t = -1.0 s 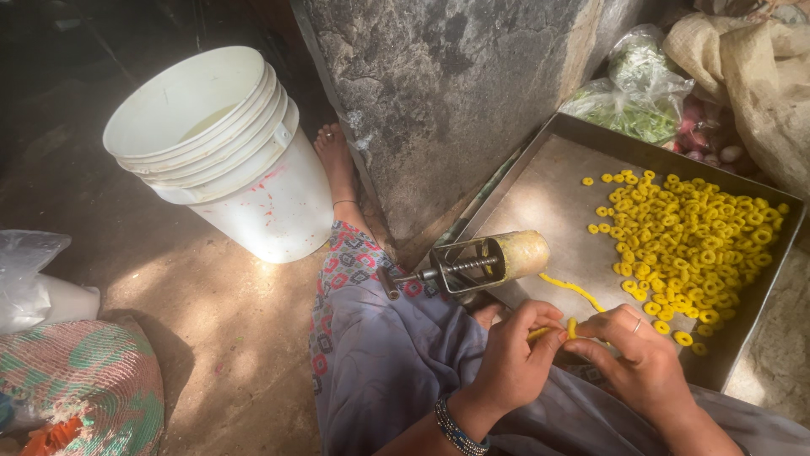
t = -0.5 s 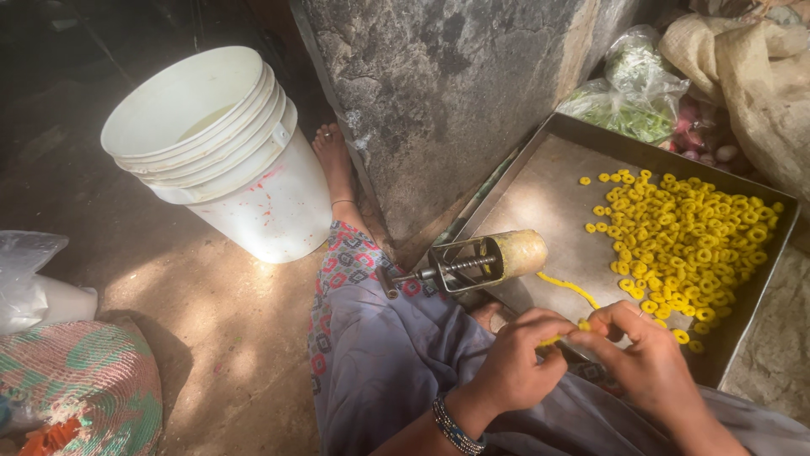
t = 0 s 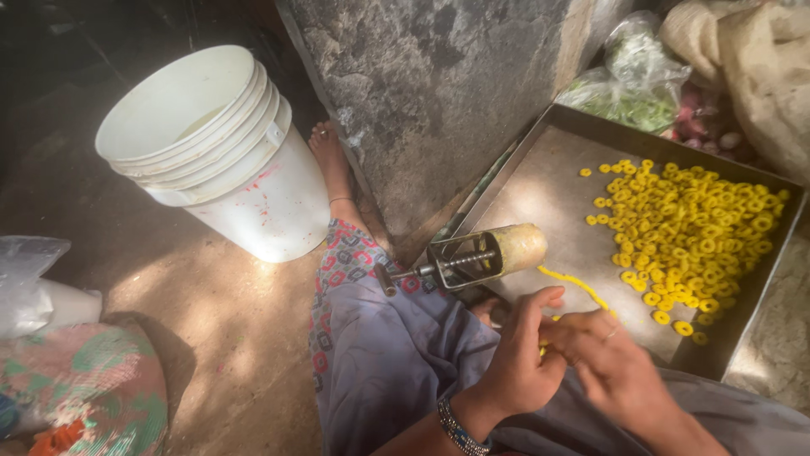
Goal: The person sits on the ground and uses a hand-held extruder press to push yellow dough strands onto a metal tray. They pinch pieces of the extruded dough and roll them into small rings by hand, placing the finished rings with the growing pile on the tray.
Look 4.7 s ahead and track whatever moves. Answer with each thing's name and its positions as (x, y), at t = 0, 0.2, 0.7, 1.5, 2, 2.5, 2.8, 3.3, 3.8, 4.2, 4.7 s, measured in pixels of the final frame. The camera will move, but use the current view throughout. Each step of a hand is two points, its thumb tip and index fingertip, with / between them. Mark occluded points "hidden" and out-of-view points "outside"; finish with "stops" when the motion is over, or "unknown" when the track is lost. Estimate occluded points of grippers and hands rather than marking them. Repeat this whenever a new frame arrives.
short yellow dough strand: (548, 333) (558, 324) (563, 327) (544, 335) (550, 318) (539, 328) (526, 340) (524, 351) (522, 328) (548, 330) (539, 337)
left hand: (553, 346)/(556, 293) (555, 330)/(547, 302) (554, 328)/(557, 311) (541, 354)/(545, 294) (545, 316)/(547, 307) (530, 325)/(538, 320) (520, 354)/(535, 334) (517, 357)/(515, 302) (510, 339)/(512, 321) (530, 325)/(542, 313) (525, 353)/(551, 331)
right hand: (570, 354)/(554, 330) (586, 339)/(588, 327) (571, 349)/(580, 330) (586, 327)/(570, 311) (578, 329)/(570, 325) (556, 341)/(570, 331) (552, 339)/(562, 334) (535, 355)/(522, 333) (542, 337)/(536, 327) (549, 345)/(558, 329) (565, 341)/(574, 333)

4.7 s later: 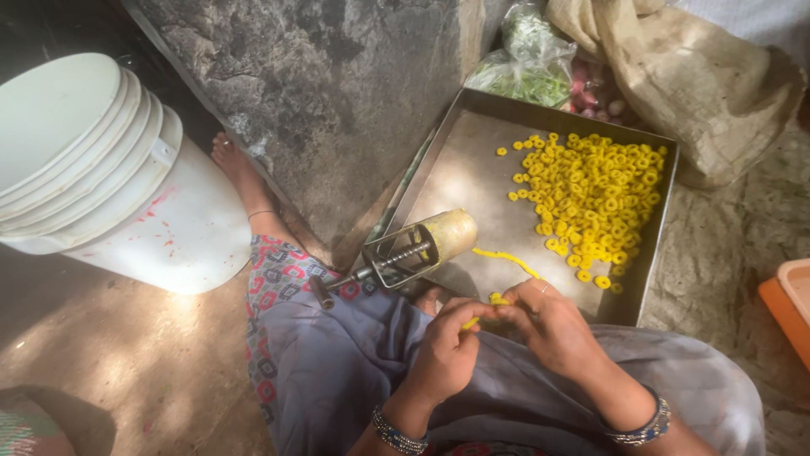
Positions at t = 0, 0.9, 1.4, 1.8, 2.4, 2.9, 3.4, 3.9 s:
long yellow dough strand: (509, 257) (509, 257) (509, 257) (509, 257) (504, 245) (492, 309) (495, 307) (498, 319)
left hand: (470, 334)/(490, 308) (474, 312)/(479, 298) (480, 332)/(480, 274) (454, 304)/(431, 255) (445, 299)/(435, 259) (484, 313)/(474, 285) (488, 317)/(489, 296) (494, 331)/(502, 312)
right hand: (505, 315)/(512, 304) (507, 302)/(496, 315) (497, 323)/(498, 309) (567, 205)/(548, 199) (499, 247)/(505, 241) (494, 315)/(486, 295) (508, 329)/(505, 312) (509, 326)/(518, 308)

